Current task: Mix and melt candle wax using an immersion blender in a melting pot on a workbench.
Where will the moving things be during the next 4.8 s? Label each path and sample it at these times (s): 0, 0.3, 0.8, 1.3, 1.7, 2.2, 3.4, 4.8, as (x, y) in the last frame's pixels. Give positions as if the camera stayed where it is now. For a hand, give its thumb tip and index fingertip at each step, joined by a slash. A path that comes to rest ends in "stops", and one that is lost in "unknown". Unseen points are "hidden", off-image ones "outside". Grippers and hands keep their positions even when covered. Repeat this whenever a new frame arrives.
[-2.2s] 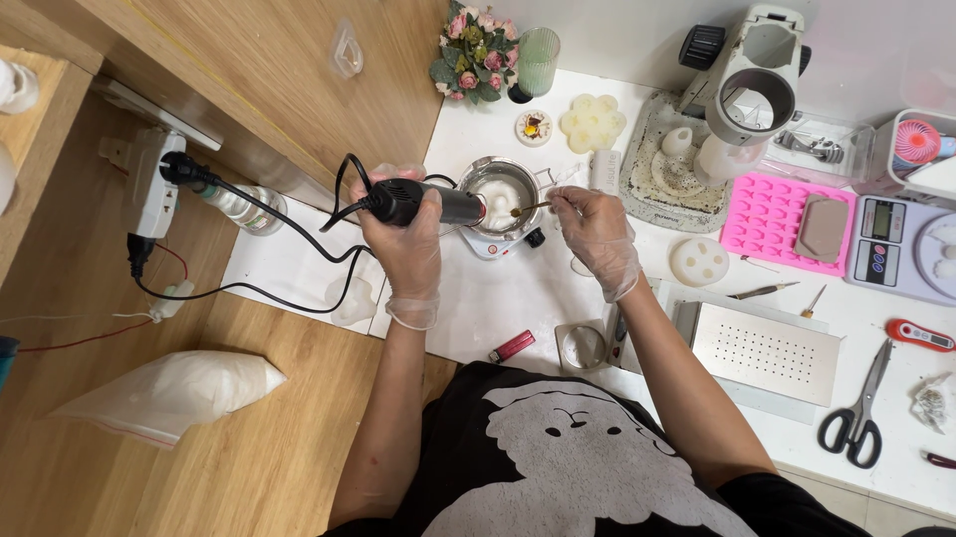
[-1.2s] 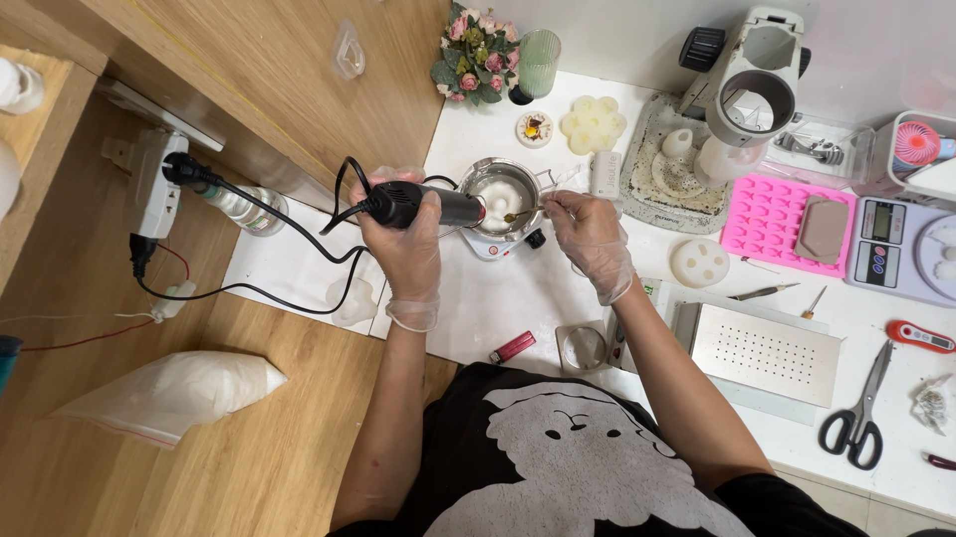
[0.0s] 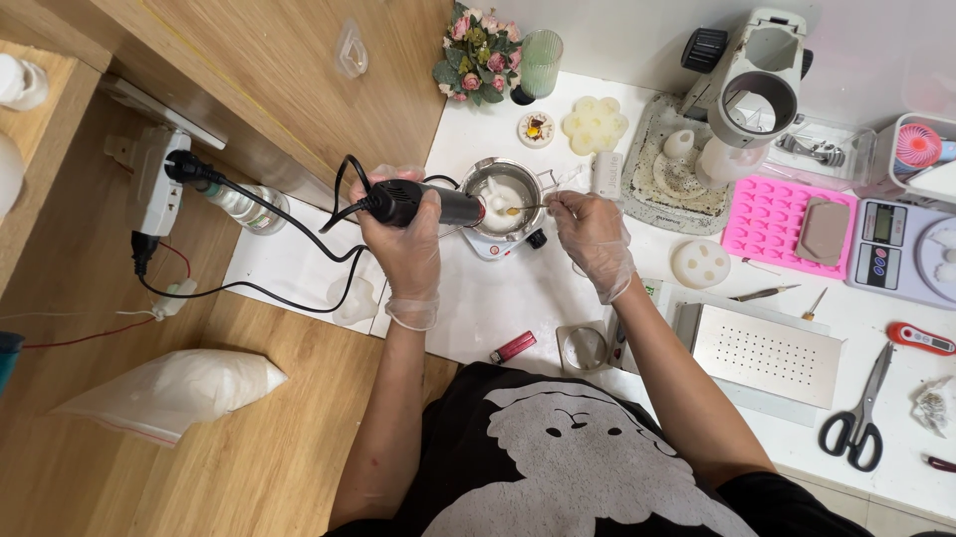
thin metal stirring spoon: (535, 207) (534, 196) (544, 199) (541, 184) (545, 190) (534, 205) (535, 210) (527, 196)
right hand: (553, 204)/(550, 201) (557, 196)/(550, 191) (558, 195)/(558, 192) (563, 189)/(558, 181) (560, 197)/(556, 192) (555, 201)/(550, 198) (546, 206)/(542, 198) (543, 198)/(539, 191)

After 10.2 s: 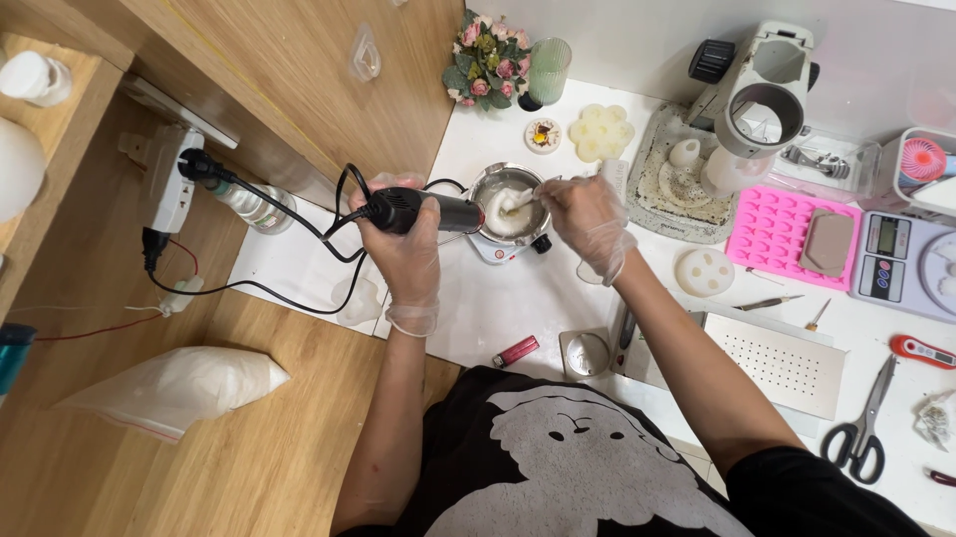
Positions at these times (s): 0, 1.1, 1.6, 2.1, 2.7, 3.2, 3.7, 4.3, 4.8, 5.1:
thin metal stirring spoon: (527, 203) (534, 211) (539, 201) (532, 209) (530, 223) (528, 220) (531, 223) (532, 224) (532, 213) (535, 215)
right hand: (543, 196)/(538, 195) (537, 213)/(533, 209) (550, 197)/(546, 195) (540, 207)/(537, 205) (544, 238)/(533, 225) (548, 235)/(537, 224) (545, 236)/(537, 228) (551, 240)/(540, 229) (549, 222)/(539, 214) (552, 225)/(534, 216)

